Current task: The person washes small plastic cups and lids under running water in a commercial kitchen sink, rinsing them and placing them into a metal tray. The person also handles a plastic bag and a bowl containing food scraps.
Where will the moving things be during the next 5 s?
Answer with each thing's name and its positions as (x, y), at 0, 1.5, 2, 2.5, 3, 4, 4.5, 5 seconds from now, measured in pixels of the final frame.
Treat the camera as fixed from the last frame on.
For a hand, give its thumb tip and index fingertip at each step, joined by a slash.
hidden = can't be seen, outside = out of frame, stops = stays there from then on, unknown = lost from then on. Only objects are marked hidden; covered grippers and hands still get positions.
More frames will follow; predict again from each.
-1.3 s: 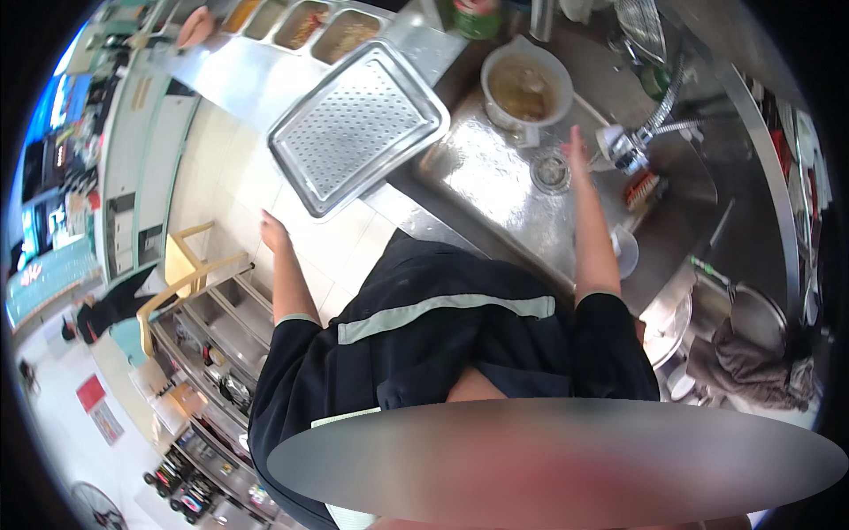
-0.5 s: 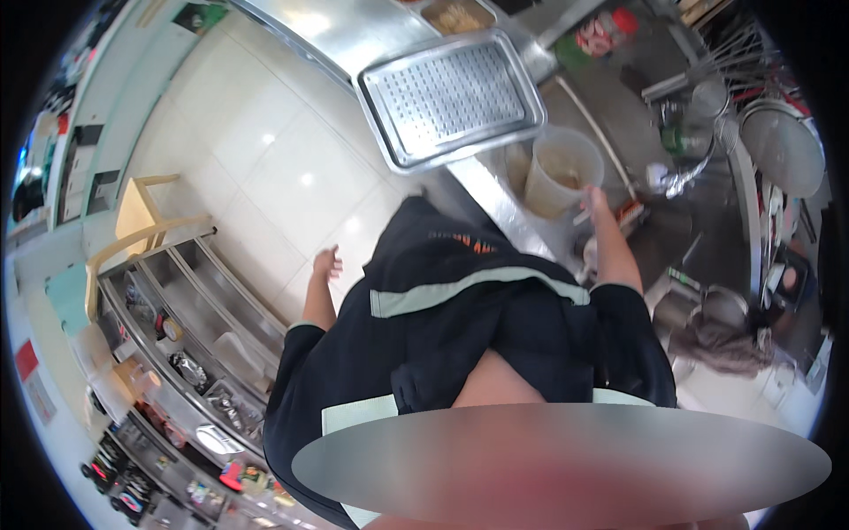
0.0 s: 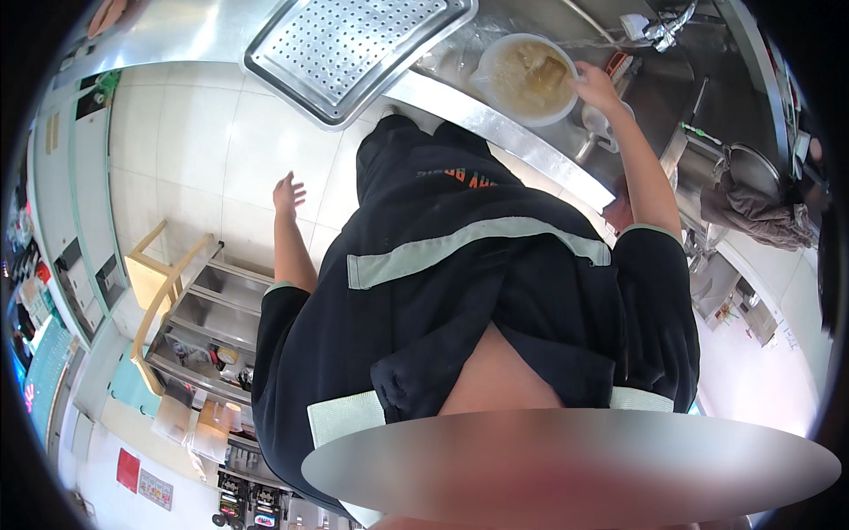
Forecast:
large translucent plastic pitcher: (527, 79) (511, 64) (503, 60) (497, 62) (498, 66) (499, 69) (500, 61) (506, 46)
left hand: (292, 173)/(293, 177) (323, 185)/(324, 187) (325, 186)/(324, 187) (327, 192)/(326, 193) (326, 192)/(327, 189) (331, 179)/(331, 176) (320, 178)/(322, 179) (320, 207)/(319, 200)
right hand: (570, 81)/(575, 66) (536, 96)/(530, 61) (524, 106)/(516, 73) (523, 109)/(517, 86) (523, 113)/(520, 87) (524, 113)/(526, 92) (534, 48)/(535, 38) (569, 30)/(562, 26)

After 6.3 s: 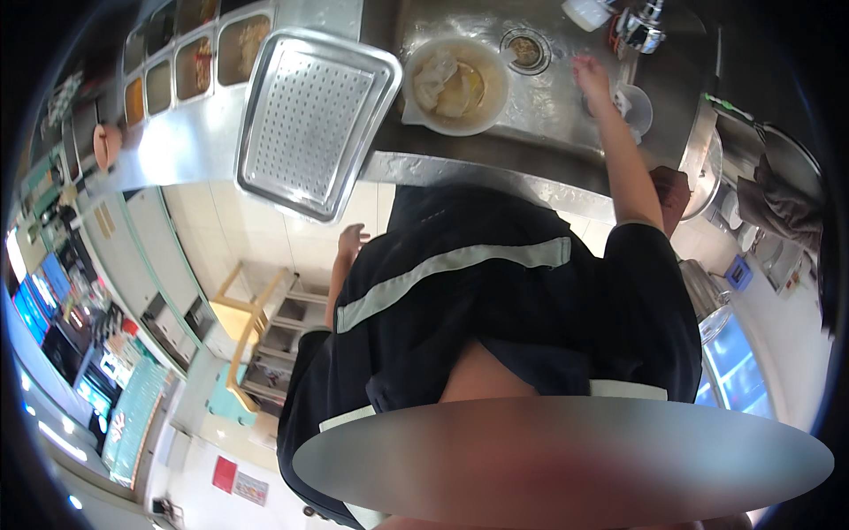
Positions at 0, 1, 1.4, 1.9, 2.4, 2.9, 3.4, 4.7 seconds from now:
small clear plastic cup: hidden hidden (429, 91) (427, 79) (437, 75) (443, 64) (448, 63) (552, 71)
chrome faucet with white spray head: (604, 15) (604, 15) (604, 15) (604, 15) (610, 22) (638, 68) (618, 61) hidden
left hand: (364, 229)/(361, 221) (366, 246)/(357, 249) (442, 94)/(427, 91) (428, 98)/(424, 102) (427, 101)/(427, 103) (439, 88)/(436, 89) (445, 71)/(436, 69) (529, 87)/(525, 82)
right hand: (572, 57)/(574, 57) (523, 62)/(522, 60) outside outside outside (638, 68)/(637, 48) (600, 75)/(610, 48) (549, 78)/(545, 65)

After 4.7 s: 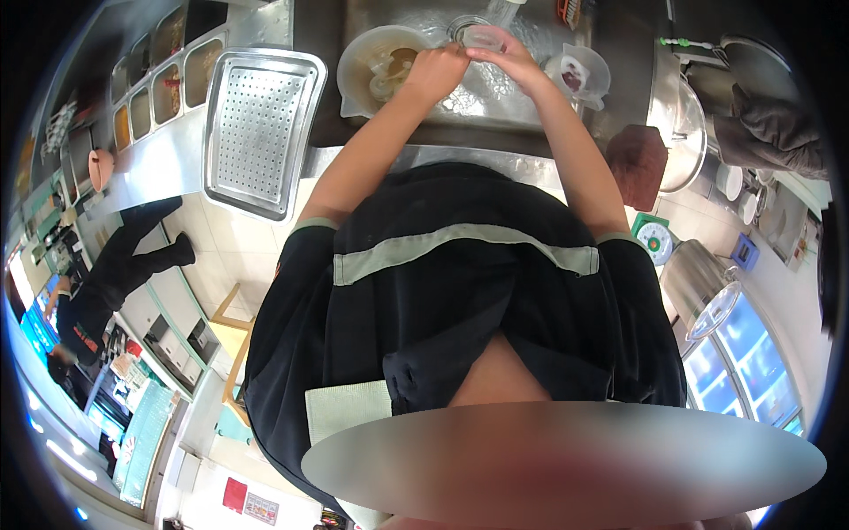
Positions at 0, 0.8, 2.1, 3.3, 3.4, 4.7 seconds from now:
small clear plastic cup: (480, 40) (504, 26) (521, 37) (535, 38) (501, 27) (522, 17)
left hand: (462, 61)/(458, 57) (486, 11)/(498, 33) (494, 17)/(498, 32) (528, 16)/(540, 24) (500, 15)/(514, 22) (515, 2)/(525, 14)
right hand: (471, 43)/(474, 36) (486, 29)/(515, 17) (515, 52)/(534, 26) (566, 77)/(564, 77) (543, 70)/(541, 69) (538, 74)/(534, 76)

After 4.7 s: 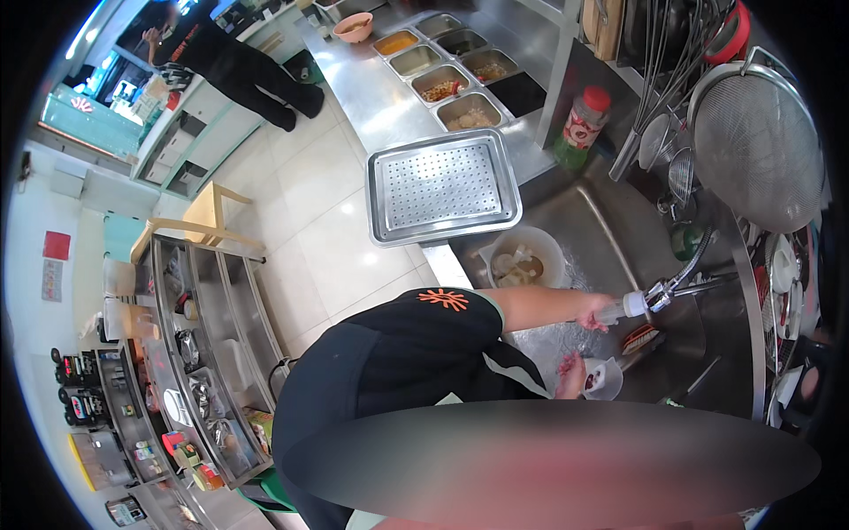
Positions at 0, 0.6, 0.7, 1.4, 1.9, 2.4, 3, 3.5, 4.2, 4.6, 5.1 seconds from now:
small clear plastic cup: (608, 313) (547, 311) (533, 316) (507, 307) (484, 198) stops
small clear plastic cup: hidden hidden hidden hidden hidden (518, 260) (585, 302) (602, 303) (607, 318) (618, 325) (608, 303)
left hand: (615, 301)/(611, 313) (528, 336)/(549, 320) (524, 332)/(539, 314) (503, 323)/(516, 303) (502, 213)/(493, 185) (448, 249)/(443, 239) (492, 277)/(489, 270) (579, 292)/(569, 301) (594, 304)/(593, 307) (599, 308)/(599, 310) (566, 289)/(565, 298)
right hand: (576, 351)/(572, 351) (601, 304)/(594, 301) (607, 293)/(598, 290) (612, 292)/(603, 298) (545, 282)/(550, 279) (509, 262)/(512, 258) (576, 314)/(578, 317) (587, 314)/(588, 316) (607, 316)/(601, 326) (613, 325)/(607, 337) (596, 302)/(595, 316)

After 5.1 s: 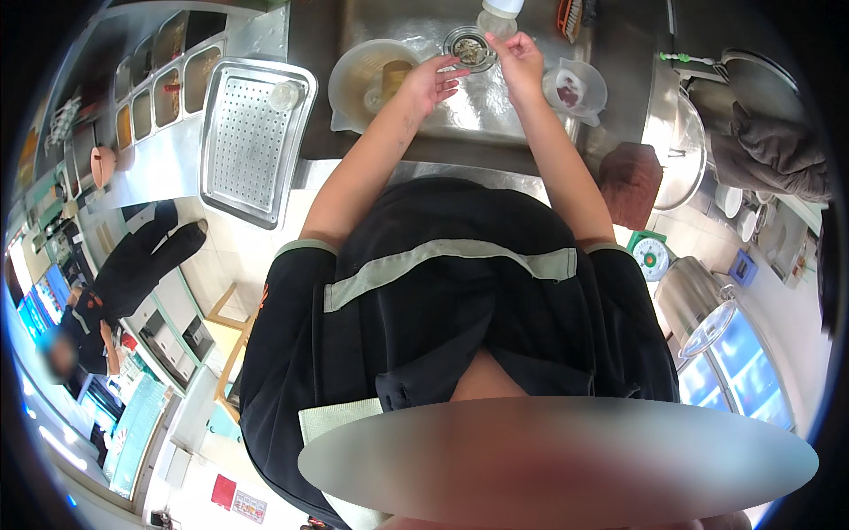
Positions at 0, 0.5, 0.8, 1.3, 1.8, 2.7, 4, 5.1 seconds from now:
small clear plastic cup: (497, 26) (495, 27) (478, 41) (494, 37) (498, 26) (489, 31) (264, 127) (264, 86)
small clear plastic cup: hidden hidden hidden hidden hidden hidden (381, 117) (381, 69)
left hand: (447, 57)/(459, 62) (449, 58)/(466, 65) (453, 56)/(470, 68) (446, 58)/(465, 68) (464, 55)/(484, 67) (461, 37)/(473, 47) (276, 112)/(261, 121) (320, 147)/(330, 140)
right hand: (485, 38)/(500, 49) (488, 39)/(505, 51) (484, 61)/(491, 60) (486, 51)/(501, 57) (490, 37)/(504, 45) (478, 41)/(500, 27) (494, 42)/(486, 43) (393, 60)/(397, 51)

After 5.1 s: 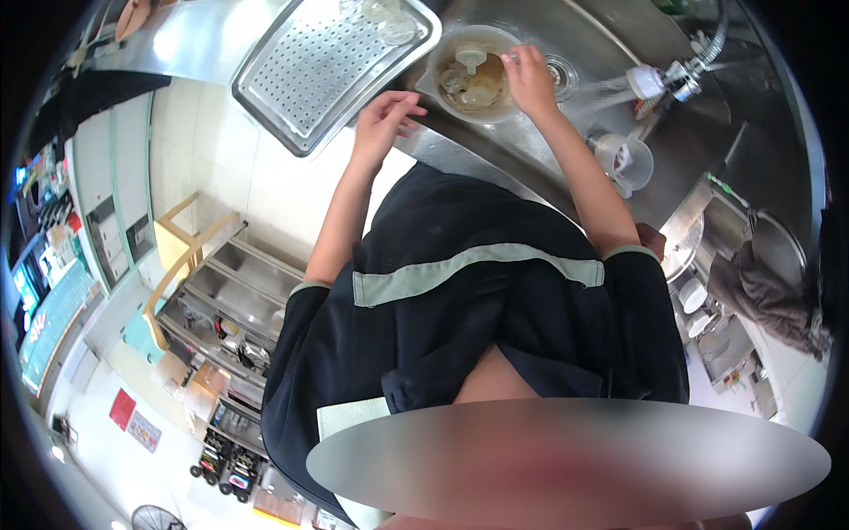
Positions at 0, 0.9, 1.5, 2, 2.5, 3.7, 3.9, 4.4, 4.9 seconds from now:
small clear plastic cup: (505, 62) (605, 96) (614, 105) (609, 91) (598, 83) (528, 123) (495, 115) (375, 76) (267, 63)
left hand: (411, 99)/(418, 96) (600, 112)/(595, 76) (602, 87)/(600, 84) (602, 97)/(601, 67) (590, 53)/(588, 64) (523, 134)/(531, 102) (505, 133)/(491, 100) (330, 2)/outside (299, 45)/(280, 38)
right hand: (512, 58)/(517, 52) (603, 126)/(604, 119) (615, 122)/(611, 117) (596, 120)/(592, 114) (610, 94)/(599, 94) (549, 155)/(549, 139) (535, 130)/(541, 108) (478, 79)/(476, 62) (487, 77)/(485, 66)

